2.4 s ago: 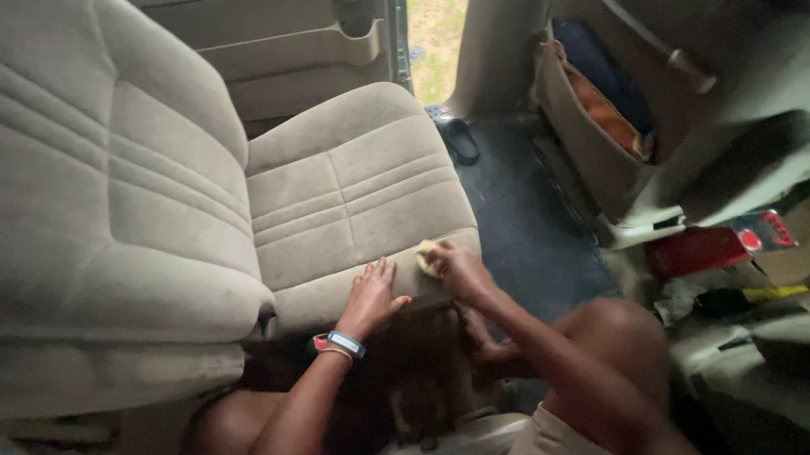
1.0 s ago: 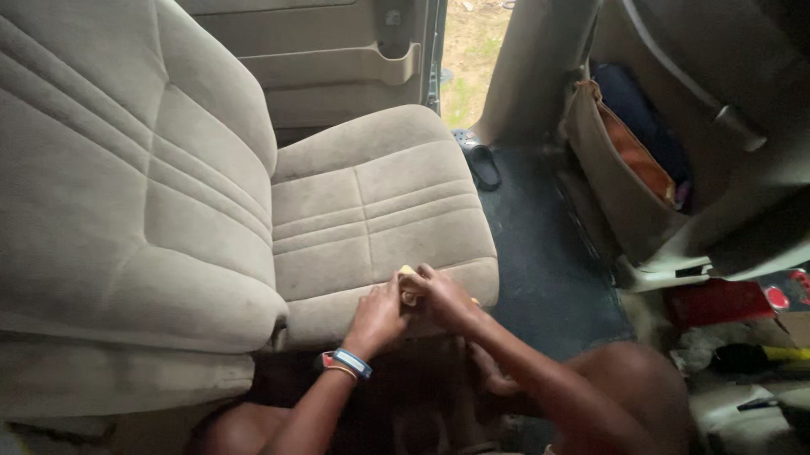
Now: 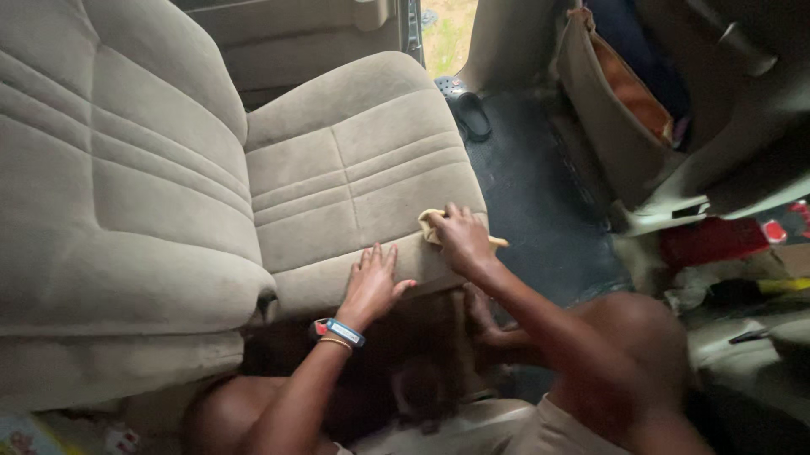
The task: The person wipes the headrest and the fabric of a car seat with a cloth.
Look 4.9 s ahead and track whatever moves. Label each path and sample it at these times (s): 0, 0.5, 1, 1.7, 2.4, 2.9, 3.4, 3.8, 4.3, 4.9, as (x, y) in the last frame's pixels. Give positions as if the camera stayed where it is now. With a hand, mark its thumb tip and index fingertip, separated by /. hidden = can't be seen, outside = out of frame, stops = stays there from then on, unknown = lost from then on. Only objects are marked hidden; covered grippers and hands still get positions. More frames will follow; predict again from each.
small yellow cloth: (430, 226) (414, 239) (410, 239) (421, 227) (422, 236) (416, 241) (404, 254) (409, 248) (419, 234) (401, 259)
left hand: (412, 283)/(390, 244) (411, 284)/(394, 245) (403, 279)/(395, 245) (410, 276)/(392, 239) (412, 277)/(391, 239) (411, 277)/(390, 238) (410, 278)/(386, 241) (410, 278)/(388, 242) (410, 284)/(387, 247) (393, 290)/(389, 255)
right hand: (440, 242)/(429, 222) (419, 257)/(409, 241) (422, 267)/(410, 249) (425, 237)/(424, 226) (428, 251)/(420, 232) (426, 259)/(414, 235) (408, 271)/(400, 249) (410, 264)/(401, 231) (433, 253)/(421, 219) (410, 276)/(398, 251)

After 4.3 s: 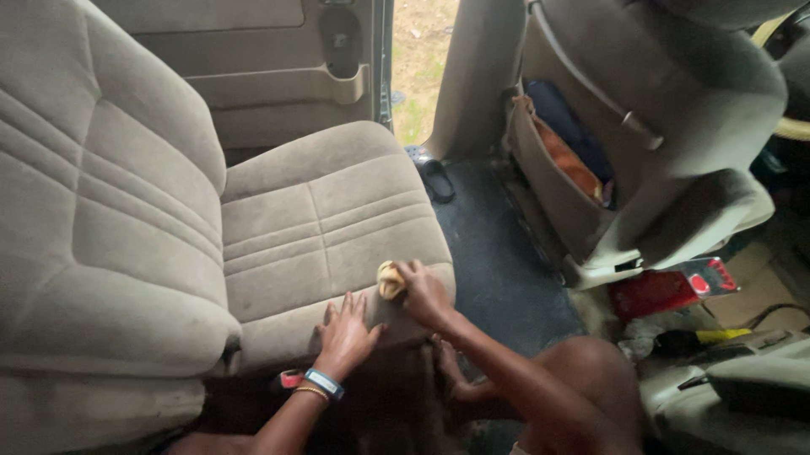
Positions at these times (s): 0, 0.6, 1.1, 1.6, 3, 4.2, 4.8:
small yellow cloth: (391, 279) (375, 304) (384, 284) (378, 287) (398, 261) (403, 249) (391, 266)
left hand: (384, 330)/(362, 294) (368, 337)/(364, 302) (375, 341)/(365, 306) (373, 341)/(368, 305) (392, 322)/(359, 281) (392, 321)/(362, 281) (390, 321)/(371, 280)
right hand: (405, 297)/(393, 265) (384, 321)/(372, 296) (398, 294)/(384, 272) (388, 313)/(378, 283) (408, 277)/(396, 257) (414, 267)/(402, 248) (401, 276)/(393, 264)

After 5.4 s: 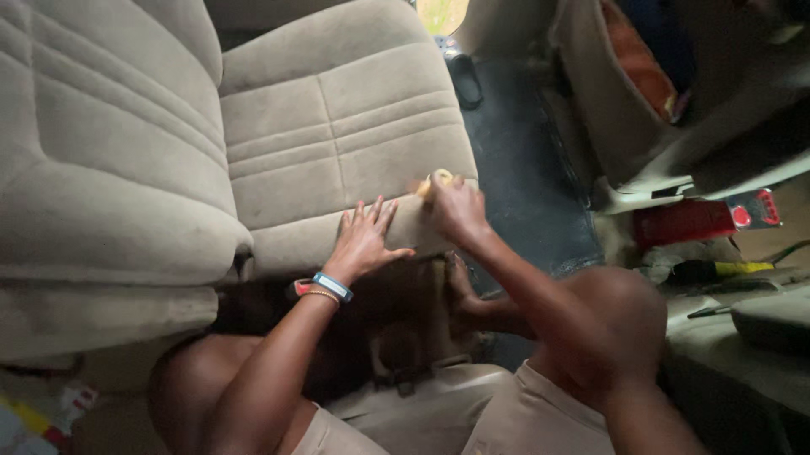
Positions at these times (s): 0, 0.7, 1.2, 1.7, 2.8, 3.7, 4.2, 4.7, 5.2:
small yellow cloth: (434, 183) (415, 241) (432, 224) (430, 212) (413, 225) (424, 210) (420, 205) (416, 213) (408, 229)
left hand: (413, 256)/(393, 199) (388, 258)/(391, 202) (389, 265)/(391, 201) (392, 263)/(390, 203) (391, 256)/(392, 206) (403, 251)/(384, 197) (398, 251)/(381, 205) (396, 242)/(386, 216) (386, 237)/(387, 214)
right hand: (428, 210)/(437, 186) (430, 247)/(405, 215) (432, 236)/(431, 208) (432, 229)/(427, 202) (411, 244)/(415, 204) (425, 220)/(425, 195) (423, 214)/(419, 187) (428, 217)/(418, 192) (415, 251)/(403, 206)

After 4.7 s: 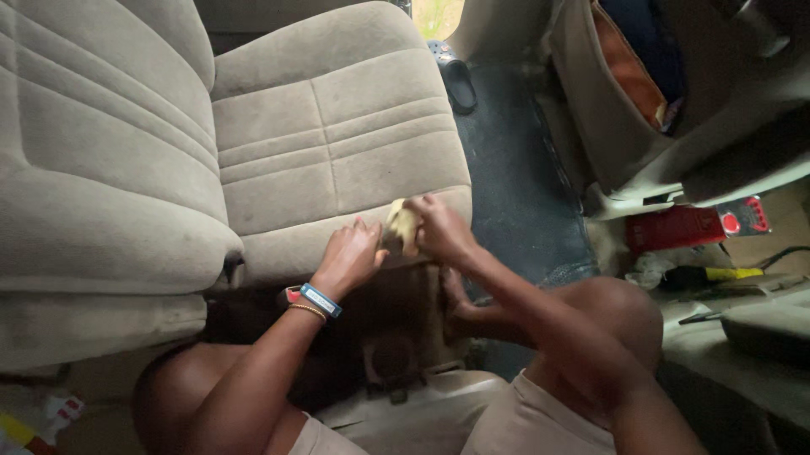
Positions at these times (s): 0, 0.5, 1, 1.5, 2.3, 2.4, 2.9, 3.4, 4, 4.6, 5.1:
small yellow cloth: (401, 226) (394, 242) (396, 240) (406, 218) (407, 211) (394, 227) (385, 235) (372, 227) (373, 221) (362, 207) (337, 225)
left hand: (383, 255)/(372, 229) (373, 250)/(373, 227) (379, 256)/(374, 219) (380, 262)/(377, 221) (366, 249)/(374, 223) (367, 248)/(371, 225) (360, 238)/(365, 217) (357, 244)/(356, 223) (341, 244)/(342, 224) (332, 235)/(336, 235) (329, 229)/(326, 230)
right hand: (414, 231)/(403, 205) (402, 265)/(389, 219) (411, 252)/(393, 216) (412, 233)/(405, 205) (417, 222)/(404, 203) (404, 242)/(390, 220) (384, 244)/(375, 238) (382, 234)/(372, 216) (368, 223)/(372, 212) (369, 208)/(365, 197) (335, 224)/(326, 220)

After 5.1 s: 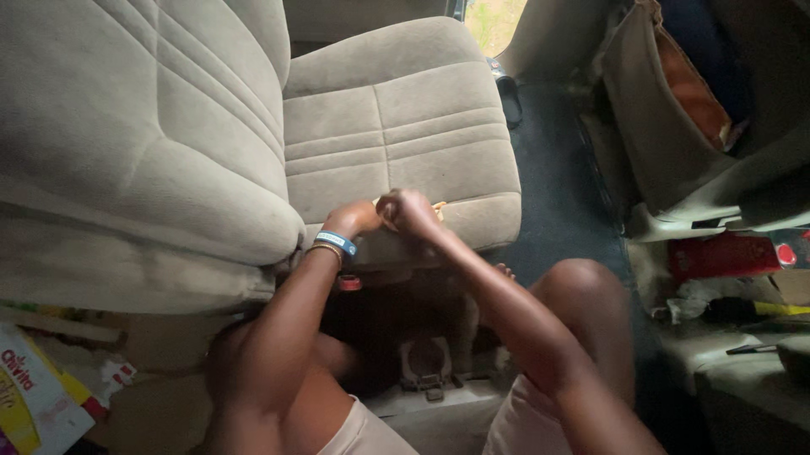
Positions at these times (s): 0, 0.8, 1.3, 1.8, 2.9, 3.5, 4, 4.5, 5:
small yellow cloth: (387, 212) (389, 219) (400, 235) (390, 241) (466, 187) (425, 215) (411, 218) (403, 208) (398, 210)
left hand: (376, 217)/(372, 219) (370, 226)/(368, 226) (373, 220)/(384, 211) (364, 219)/(367, 219) (424, 235)/(417, 210) (415, 228)/(416, 206) (396, 227)/(382, 222) (366, 214)/(359, 210) (399, 229)/(391, 224)
right hand: (385, 212)/(377, 207) (398, 244)/(387, 231) (407, 270)/(390, 248) (400, 256)/(385, 242) (476, 201)/(470, 189) (436, 227)/(427, 208) (419, 223)/(411, 210) (398, 220)/(393, 211) (407, 225)/(398, 211)

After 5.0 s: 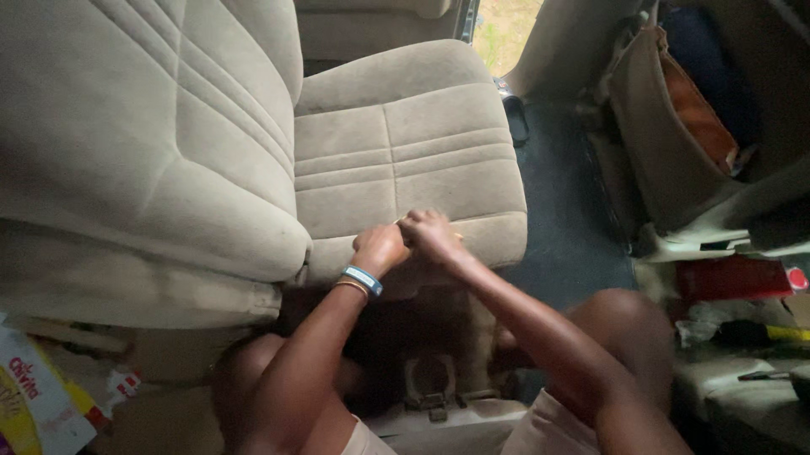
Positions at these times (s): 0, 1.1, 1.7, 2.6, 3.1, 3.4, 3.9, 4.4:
small yellow cloth: (404, 227) (440, 212) (455, 196) (448, 227) (456, 201) (434, 240) (443, 204) (445, 216)
left hand: (404, 246)/(396, 241) (427, 244)/(403, 224) (429, 242)/(411, 233) (436, 253)/(425, 216) (445, 263)/(427, 221) stops
right hand: (412, 243)/(403, 229) (448, 222)/(440, 216) (466, 212)/(455, 200) (456, 245)/(456, 232) (467, 220)/(461, 200) (439, 245)/(433, 228) (450, 220)/(451, 202) (457, 230)/(446, 196)

